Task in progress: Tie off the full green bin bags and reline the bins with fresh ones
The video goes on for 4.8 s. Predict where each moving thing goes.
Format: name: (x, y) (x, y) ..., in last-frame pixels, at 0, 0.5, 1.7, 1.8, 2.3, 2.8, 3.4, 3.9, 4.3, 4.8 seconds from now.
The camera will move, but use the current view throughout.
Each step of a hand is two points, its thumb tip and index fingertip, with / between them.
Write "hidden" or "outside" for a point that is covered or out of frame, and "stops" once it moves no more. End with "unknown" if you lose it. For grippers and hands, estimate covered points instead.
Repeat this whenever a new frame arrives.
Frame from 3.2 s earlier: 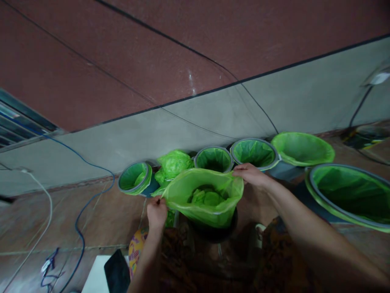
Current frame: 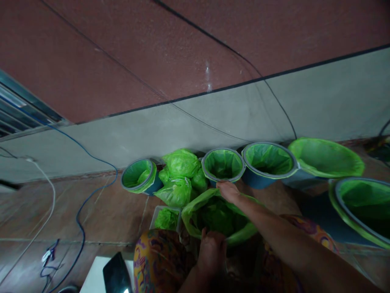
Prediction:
full green drawstring bin bag: (218, 216) (225, 217) (225, 216) (225, 216) (224, 217) (224, 217) (223, 217) (228, 218) (229, 223) (228, 217)
left hand: (224, 243)/(229, 245) (221, 207)/(218, 200) (217, 200)/(218, 200) (217, 200)/(218, 201) (215, 201)/(214, 203) (215, 201)/(214, 202) (213, 202)/(213, 201) (200, 206)/(200, 199) (203, 183)/(203, 178) (218, 199)/(221, 200)
right hand: (221, 191)/(217, 192) (220, 194)/(216, 195) (217, 196)/(215, 199) (217, 196)/(215, 200) (216, 197)/(216, 202) (218, 195)/(214, 197) (215, 194)/(214, 197) (216, 174)/(214, 175) (209, 199)/(205, 196) (208, 182)/(210, 188)

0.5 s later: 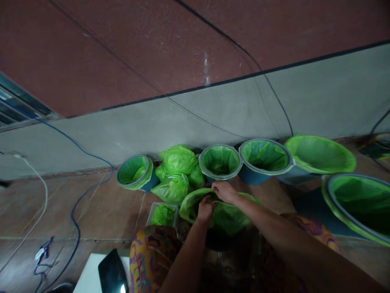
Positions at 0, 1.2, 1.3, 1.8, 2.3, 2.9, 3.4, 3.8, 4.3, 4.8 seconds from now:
left hand: (217, 203)/(214, 196) (214, 196)/(214, 196) (214, 196)/(214, 197) (211, 197)/(210, 199) (211, 197)/(211, 199) (209, 198)/(210, 197) (196, 203)/(196, 195) (199, 180)/(200, 174) (214, 196)/(217, 197) (202, 187)/(204, 191)
right hand: (217, 190)/(212, 192) (213, 192)/(212, 196) (213, 192)/(212, 196) (212, 193)/(212, 199) (214, 191)/(210, 194) (212, 191)/(211, 193) (213, 171)/(211, 171) (206, 195)/(202, 193) (204, 178)/(207, 185) (223, 197)/(225, 195)

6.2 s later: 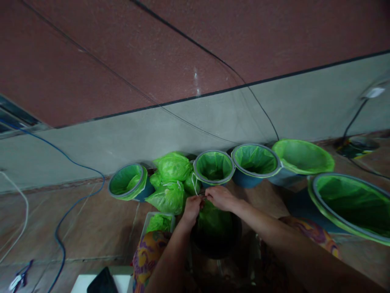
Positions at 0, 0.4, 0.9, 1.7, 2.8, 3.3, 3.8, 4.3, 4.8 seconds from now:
left hand: (203, 198)/(205, 201) (203, 202)/(208, 198) (203, 205)/(207, 190) (201, 201)/(204, 203) (198, 191)/(199, 201) (210, 197)/(209, 196) (203, 190)/(205, 196) (203, 191)/(206, 193) (199, 191)/(201, 196)
right hand: (208, 198)/(206, 201) (210, 196)/(208, 199) (205, 202)/(205, 205) (208, 188)/(205, 188) (220, 166)/(213, 177) (205, 174)/(204, 187) (207, 188)/(203, 180) (203, 198)/(196, 192) (204, 197)/(196, 190)

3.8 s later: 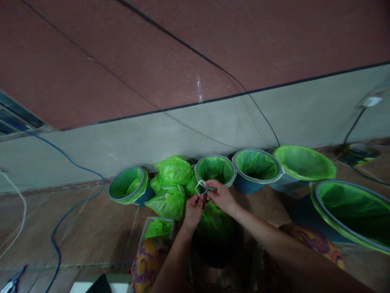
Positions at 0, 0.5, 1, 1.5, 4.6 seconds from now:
full green drawstring bin bag: (217, 225) (217, 228) (216, 228) (216, 229) (163, 205)
left hand: (206, 195)/(207, 201) (206, 196)/(208, 198) (201, 196)/(203, 201) (201, 201)/(199, 196) (128, 178)/(138, 180)
right hand: (210, 193)/(206, 185) (206, 203)/(198, 197) (206, 202)/(198, 195) (207, 203)/(204, 206) (161, 179)/(161, 184)

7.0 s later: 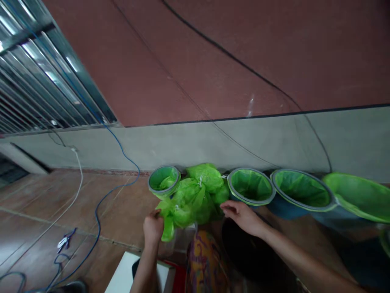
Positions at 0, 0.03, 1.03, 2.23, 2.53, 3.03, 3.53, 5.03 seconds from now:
fresh green bin bag: hidden hidden (170, 220) (289, 244) (290, 254) (343, 282) (276, 230) (283, 216)
right hand: (224, 211)/(219, 210) (225, 212)/(219, 211) (202, 222)/(199, 188) (369, 196)/(352, 193) (388, 213)/(375, 205) (351, 234)/(323, 214) unknown

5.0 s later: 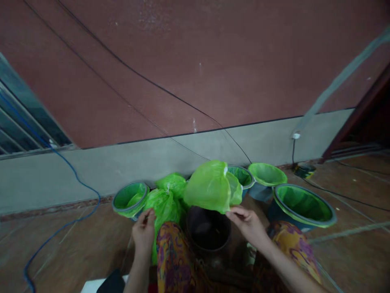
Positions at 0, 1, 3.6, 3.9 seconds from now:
fresh green bin bag: (211, 187) (218, 198) (212, 213) (218, 223)
left hand: (156, 212)/(156, 211) (195, 211)/(193, 205) (164, 198)/(173, 202) (185, 208)/(190, 211)
right hand: (229, 211)/(228, 216) (228, 213)/(223, 206) (230, 275)/(207, 243) (203, 278)/(186, 245)

